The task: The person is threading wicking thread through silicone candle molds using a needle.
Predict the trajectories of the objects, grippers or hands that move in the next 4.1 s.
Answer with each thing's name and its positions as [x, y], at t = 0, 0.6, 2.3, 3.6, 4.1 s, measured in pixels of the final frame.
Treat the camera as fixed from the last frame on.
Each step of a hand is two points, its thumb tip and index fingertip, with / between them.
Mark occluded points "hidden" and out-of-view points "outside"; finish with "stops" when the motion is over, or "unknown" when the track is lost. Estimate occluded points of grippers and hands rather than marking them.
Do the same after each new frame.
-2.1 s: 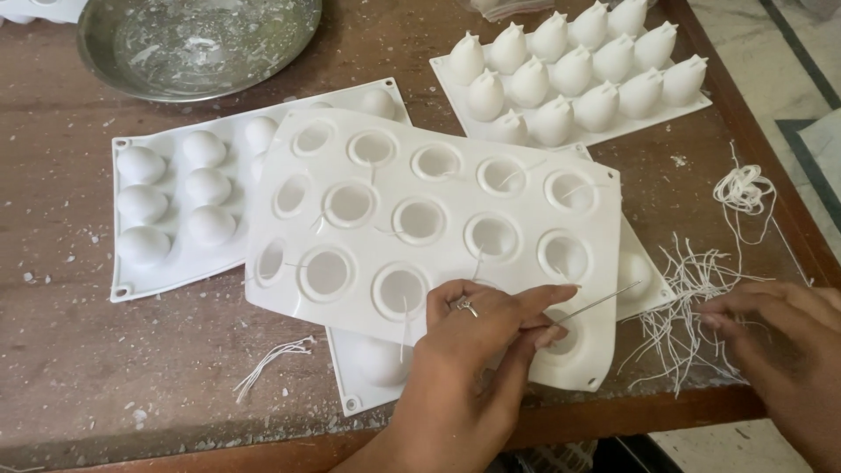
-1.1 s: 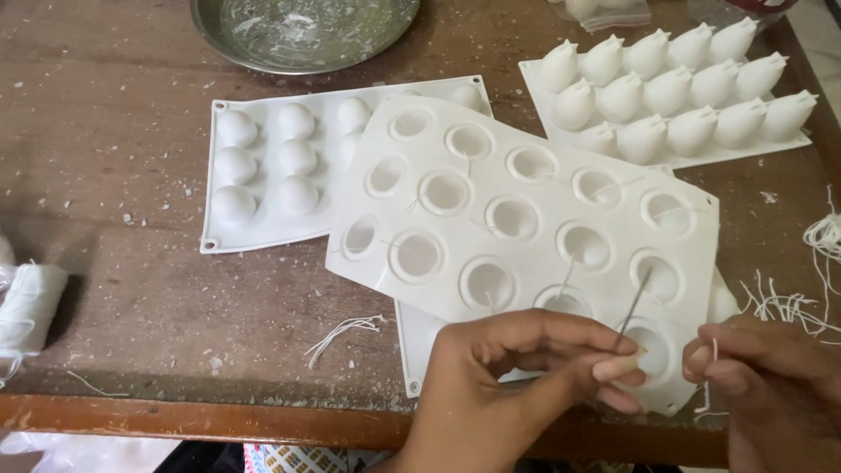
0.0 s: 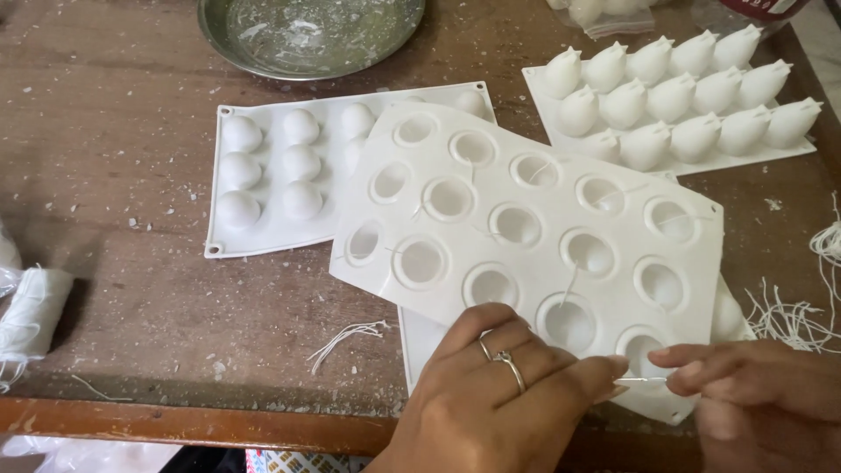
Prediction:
long metal needle: [639, 380] [633, 389] [610, 389] hidden hidden
short white wick piece: [670, 380] [662, 391] hidden hidden [644, 380]
left hand: [596, 388]/[606, 367] [591, 396]/[614, 379] [580, 411]/[584, 371] [595, 397]/[599, 350] [567, 402]/[607, 362]

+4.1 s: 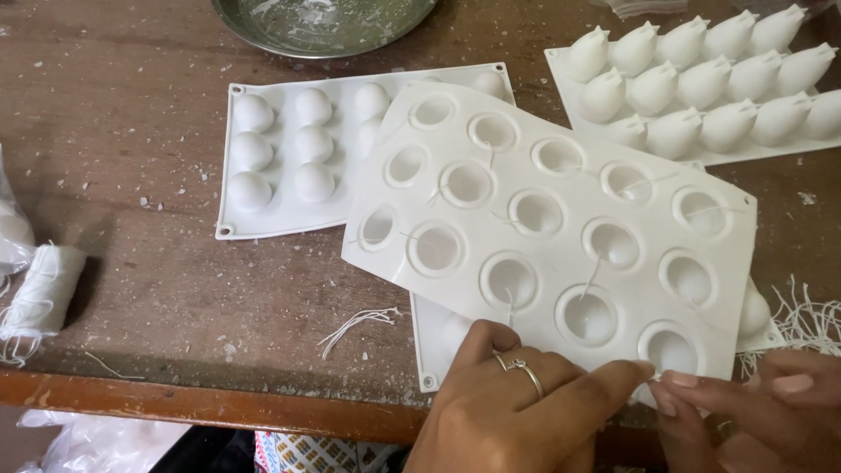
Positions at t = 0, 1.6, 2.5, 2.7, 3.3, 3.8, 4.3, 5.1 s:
white silicone mold with fifteen round cavities: [543, 231] [543, 231] [543, 231] [551, 250] [559, 235] [557, 230] [555, 230] [563, 254]
long metal needle: hidden hidden [643, 459] [660, 371] [630, 373] [601, 375] [604, 373] [616, 283]
short white wick piece: [656, 378] [685, 425] [690, 414] [691, 412] [682, 417] [586, 430] [590, 448] hidden
left hand: [587, 407]/[632, 367] [604, 435]/[639, 413] outside/[604, 464] [562, 393]/[579, 338] [622, 308]/[602, 309] [603, 274]/[588, 264] [604, 288]/[599, 269] [589, 356]/[632, 328]
right hand: [648, 389]/[645, 377] [772, 443]/[749, 415] [686, 465]/[666, 443] [719, 435]/[716, 402] [725, 405]/[729, 385] [612, 447]/[610, 423] [623, 457]/[619, 429] [612, 366]/[636, 323]

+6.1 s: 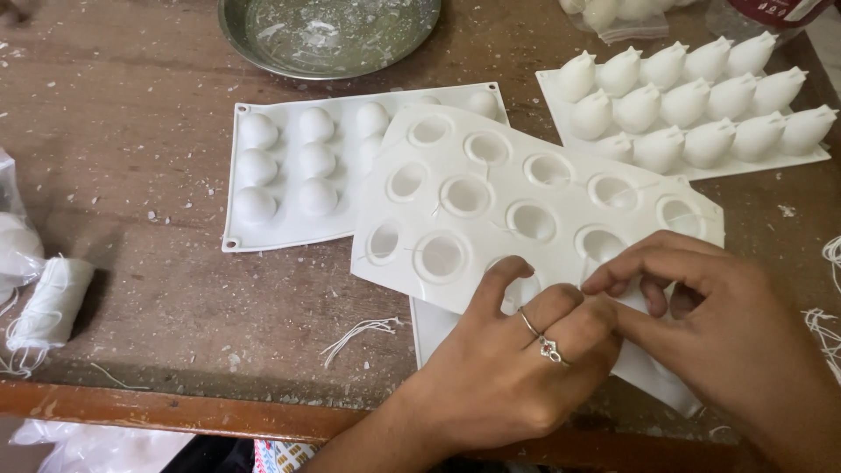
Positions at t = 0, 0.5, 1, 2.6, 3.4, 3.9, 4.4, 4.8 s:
white silicone mold with fifteen round cavities: [536, 236] [538, 238] [543, 238] [557, 200] [559, 196] [562, 194] [563, 195] [565, 203]
long metal needle: hidden [637, 293] hidden hidden hidden [615, 328] [624, 308] [620, 316]
left hand: [593, 365]/[597, 344] [587, 360]/[601, 334] [560, 375]/[586, 336] [583, 289]/[614, 260] [584, 224]/[582, 221] [595, 218]/[587, 220] [600, 225]/[590, 219] [611, 271]/[616, 239]
right hand: [596, 311]/[604, 292] [681, 275]/[677, 286] [805, 337]/[812, 337] unknown

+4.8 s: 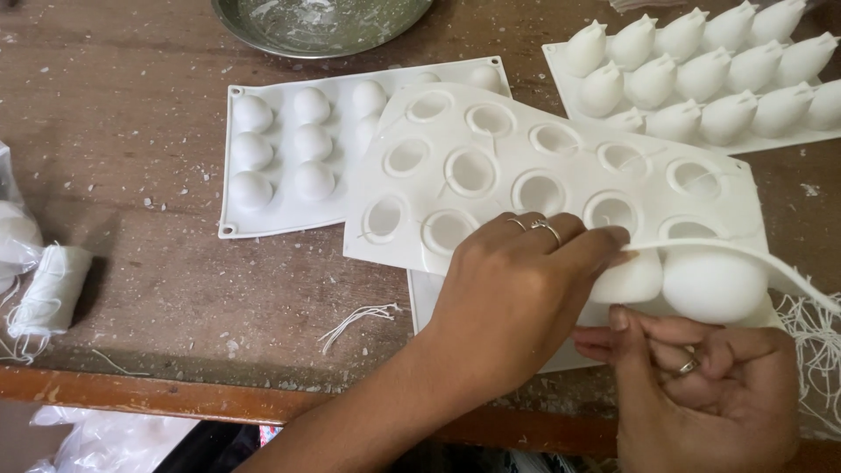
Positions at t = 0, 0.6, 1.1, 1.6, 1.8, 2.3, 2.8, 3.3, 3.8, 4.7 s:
long metal needle: [614, 316] [611, 324] [622, 262] [615, 277] [614, 274] [643, 275] [632, 277] [644, 287] [634, 303] [607, 205]
left hand: [599, 273]/[604, 239] [586, 266]/[600, 232] [601, 310]/[625, 282] [580, 328]/[597, 309] [586, 331]/[600, 313] [597, 325]/[610, 304] [577, 333]/[597, 309] [557, 353]/[578, 311] [576, 330]/[576, 286] [625, 285]/[599, 247]
right hand: [636, 315]/[692, 326] [600, 368]/[607, 357] [613, 341]/[623, 320] [671, 314]/[672, 283] [629, 289]/[639, 261] [683, 247]/[678, 236] [707, 225]/[709, 220] [713, 258]/[716, 249] [678, 306]/[692, 290] [690, 323]/[719, 302]

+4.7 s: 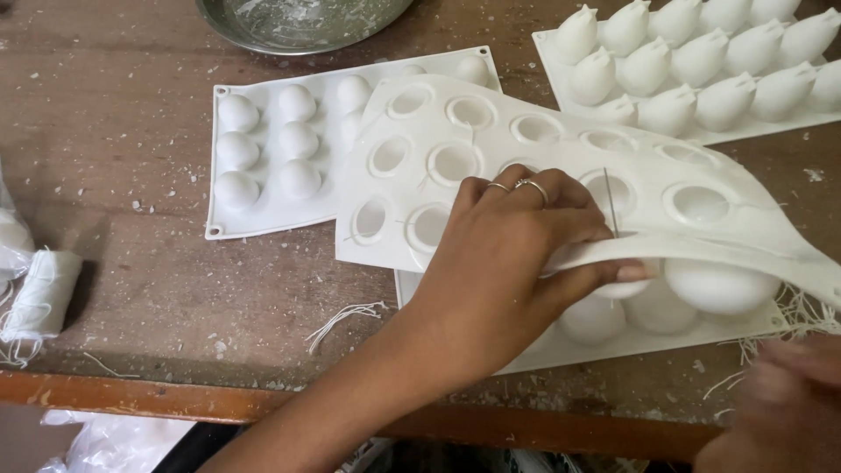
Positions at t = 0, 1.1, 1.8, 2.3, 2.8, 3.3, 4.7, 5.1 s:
white silicone mold with fifteen round cavities: [552, 191] [566, 166] [564, 167] [572, 170] [563, 169] [568, 168] [559, 169] [558, 168]
long metal needle: [611, 202] [596, 182] [578, 158] [589, 146] [595, 148] [604, 152] [606, 164] [605, 169]
left hand: [630, 287]/[603, 246] [609, 208]/[591, 238] [609, 284]/[602, 268] [624, 265]/[629, 238] [616, 282]/[606, 270] [623, 278]/[598, 274] [620, 272]/[630, 281] [605, 272]/[621, 285]
right hand: [701, 324]/[732, 302] [618, 295]/[634, 272] [636, 266]/[657, 243] [636, 270]/[650, 252] [636, 271]/[648, 251] [636, 265]/[644, 246] [628, 275]/[634, 252] [620, 278]/[627, 255]

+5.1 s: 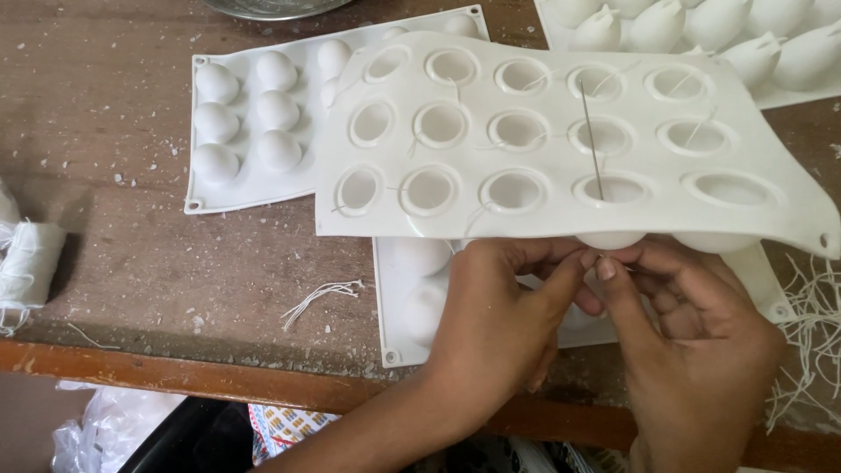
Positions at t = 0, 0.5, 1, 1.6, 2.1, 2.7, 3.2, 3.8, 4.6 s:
white silicone mold with fifteen round cavities: [541, 142] [533, 142] [529, 141] [532, 146] [530, 146] stops
long metal needle: [591, 142] [614, 160] [613, 151] [614, 153] [613, 159] [620, 167] [618, 157] [617, 169] [610, 168]
short white wick piece: [594, 260] hidden hidden hidden hidden hidden hidden hidden [556, 273]
left hand: [587, 257]/[606, 271] [582, 275]/[585, 289] [563, 280]/[562, 257] [577, 282]/[589, 283] [575, 277]/[581, 292] [568, 289]/[568, 290] [567, 288]/[559, 303] [562, 285]/[558, 296] [549, 299]/[535, 316]
right hand: [606, 264]/[616, 238] [731, 311]/[726, 279] [648, 268]/[645, 211] [654, 258]/[647, 218] [650, 259]/[642, 224] [666, 213]/[668, 161] [622, 153]/[625, 160] [625, 155]/[632, 150] [615, 172]/[610, 172]

